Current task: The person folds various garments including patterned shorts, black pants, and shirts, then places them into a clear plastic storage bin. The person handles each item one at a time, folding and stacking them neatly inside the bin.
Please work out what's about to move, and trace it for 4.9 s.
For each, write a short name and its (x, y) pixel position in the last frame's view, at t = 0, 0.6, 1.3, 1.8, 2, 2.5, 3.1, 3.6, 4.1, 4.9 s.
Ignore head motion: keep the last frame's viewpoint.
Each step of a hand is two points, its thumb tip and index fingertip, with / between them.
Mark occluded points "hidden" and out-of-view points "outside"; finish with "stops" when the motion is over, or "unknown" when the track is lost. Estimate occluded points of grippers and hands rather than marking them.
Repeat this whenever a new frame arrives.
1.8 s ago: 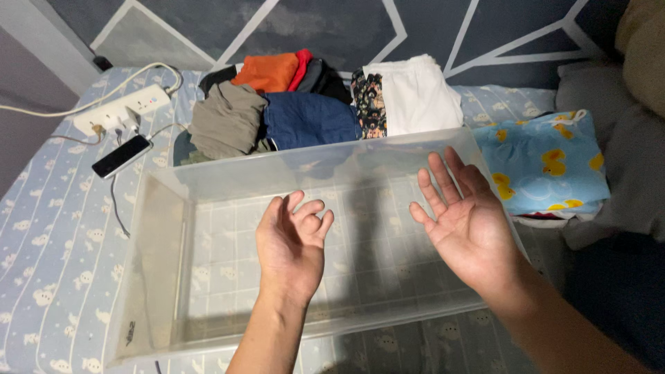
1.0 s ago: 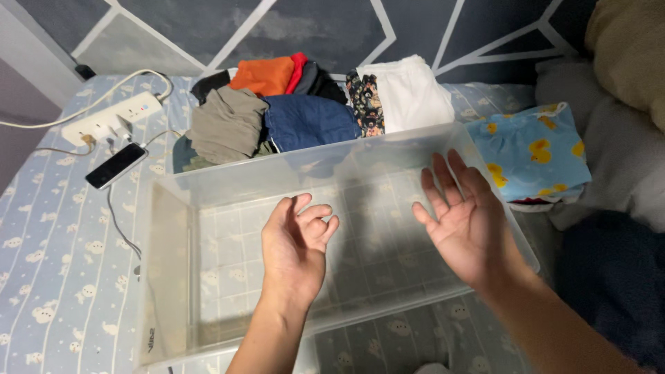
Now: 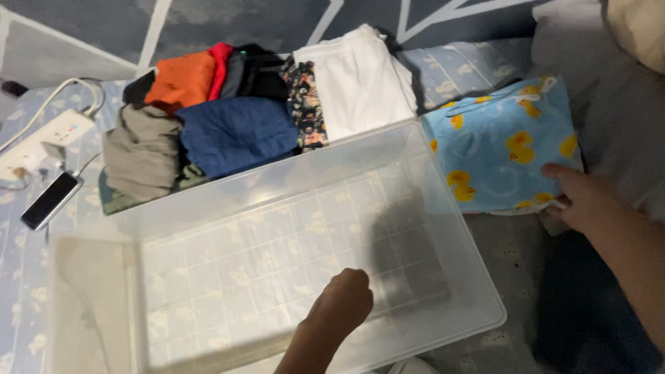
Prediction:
light blue duck-print shorts: (503, 148) (508, 141) (286, 192) (195, 271) (187, 256) (227, 262) (234, 255) (213, 254) (217, 256) (216, 262)
left hand: (348, 300)/(344, 306) (393, 253)/(392, 256) (204, 251)/(251, 218) (155, 316)/(156, 297) (175, 312)/(178, 314) (179, 266)/(163, 269) (194, 271)/(192, 270) (175, 268)/(165, 262) (161, 257)/(160, 256) (174, 271)/(168, 262)
right hand: (543, 169)/(559, 177) (534, 129)/(547, 141) (303, 164)/(296, 159) (154, 254)/(156, 246) (156, 244)/(163, 235) (225, 258)/(244, 246) (217, 241)/(225, 227) (214, 259)/(224, 235) (213, 251)/(223, 218) (204, 258)/(195, 244)

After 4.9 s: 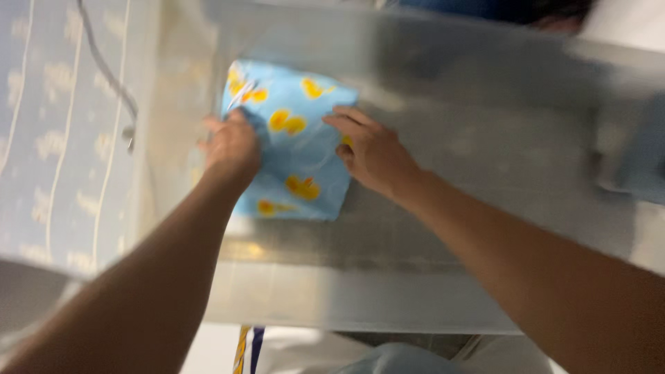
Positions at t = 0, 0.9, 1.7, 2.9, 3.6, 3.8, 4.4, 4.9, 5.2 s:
light blue duck-print shorts: (289, 143) (233, 182) stops
black shorts: outside outside outside outside (456, 160) (386, 173) (292, 121) (292, 125) (291, 129)
left hand: (241, 139)/(231, 121) outside outside (611, 79)/(615, 99) (437, 201)/(448, 176) (353, 189)/(362, 163) (203, 114)/(221, 86) (242, 124)/(220, 125) (229, 111)/(225, 109)
right hand: (341, 152)/(327, 122) outside outside outside (647, 145)/(577, 146) (477, 217)/(482, 173) (332, 132)/(316, 97) (314, 134)/(338, 108) (315, 129)/(333, 89)

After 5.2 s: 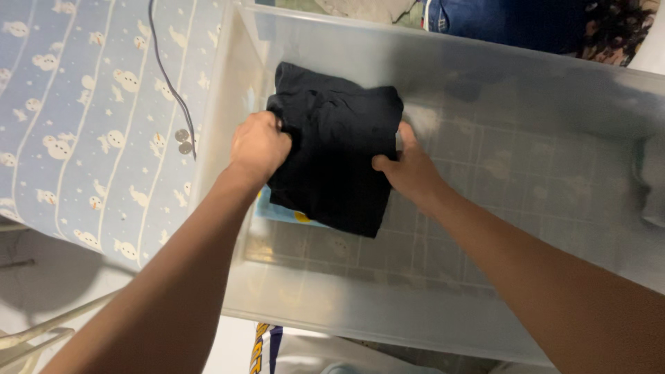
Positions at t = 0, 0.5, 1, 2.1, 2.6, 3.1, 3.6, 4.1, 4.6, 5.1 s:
black shorts: (335, 150) (325, 144) (325, 147) (332, 148) (331, 148) (327, 145) (327, 148) (279, 135) stops
left hand: (282, 134)/(277, 131) (286, 124)/(255, 115) (281, 126)/(251, 120) (295, 118)/(277, 101) (277, 66)/(273, 60) (284, 158)/(275, 139) (282, 142)/(284, 127) (494, 132)/(473, 137) outside outside
right hand: (375, 161)/(395, 118) (381, 160)/(404, 119) (378, 156)/(394, 120) (376, 127)/(378, 87) (397, 120)/(396, 96) (384, 166)/(390, 111) (397, 173)/(380, 131) outside/(648, 174) outside outside

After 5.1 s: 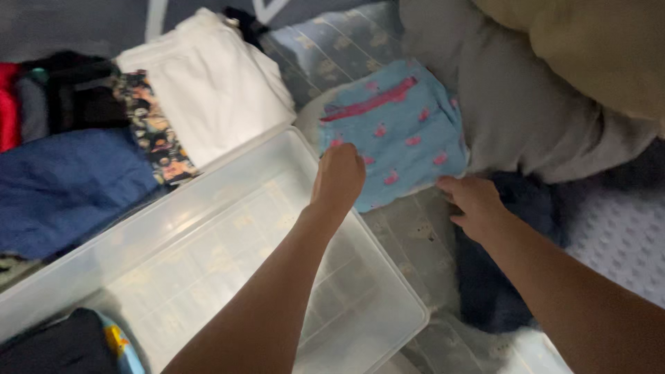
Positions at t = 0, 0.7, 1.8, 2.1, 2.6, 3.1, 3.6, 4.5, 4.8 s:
light blue flamingo-print shorts: (395, 133) (398, 133) (342, 154) (331, 222) (270, 306) (209, 348) outside outside outside
left hand: (355, 157)/(354, 164) (361, 178)/(360, 179) (289, 183)/(308, 181) (185, 229)/(252, 210) (160, 362)/(188, 320) outside outside outside outside
right hand: (439, 182)/(446, 182) (430, 159)/(445, 147) (438, 123)/(390, 101) (364, 174)/(345, 184) (295, 350)/(276, 319) outside/(215, 345) outside outside outside

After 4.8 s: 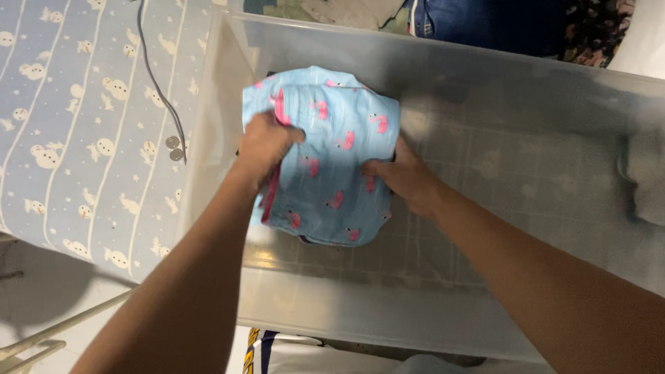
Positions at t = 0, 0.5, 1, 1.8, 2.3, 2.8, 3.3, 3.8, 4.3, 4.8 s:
light blue flamingo-print shorts: (327, 158) (320, 154) (316, 147) (319, 151) (310, 154) (282, 113) stops
left hand: (301, 137)/(289, 124) (287, 125)/(261, 110) (277, 138)/(254, 126) (281, 118)/(275, 86) (279, 124)/(261, 87) (470, 116)/(466, 116) outside outside outside outside
right hand: (364, 170)/(372, 144) (363, 150)/(373, 129) (361, 112)/(388, 81) (348, 158)/(324, 117) (372, 157)/(355, 122) (602, 174)/(586, 160) outside outside outside outside

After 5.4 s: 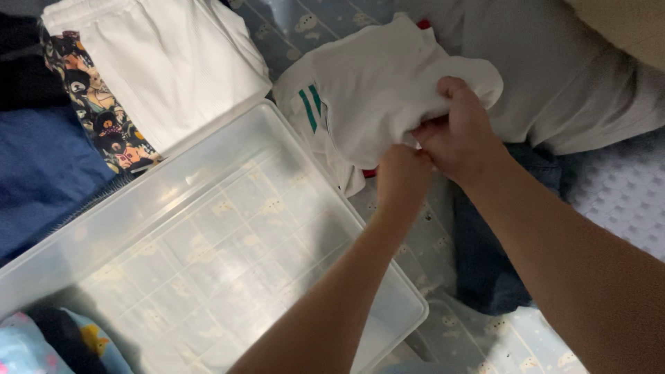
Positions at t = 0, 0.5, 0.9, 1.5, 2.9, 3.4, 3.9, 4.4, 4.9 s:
white shorts with blue-red stripe: (393, 99) (396, 91) (405, 91) (384, 58) outside outside outside outside outside
left hand: (420, 154)/(414, 168) (339, 124)/(336, 139) (364, 131)/(353, 135) (299, 150)/(292, 150) outside outside outside outside outside
right hand: (441, 82)/(420, 86) (447, 104)/(440, 111) (457, 81)/(450, 90) (445, 35)/(434, 25) outside outside outside outside outside

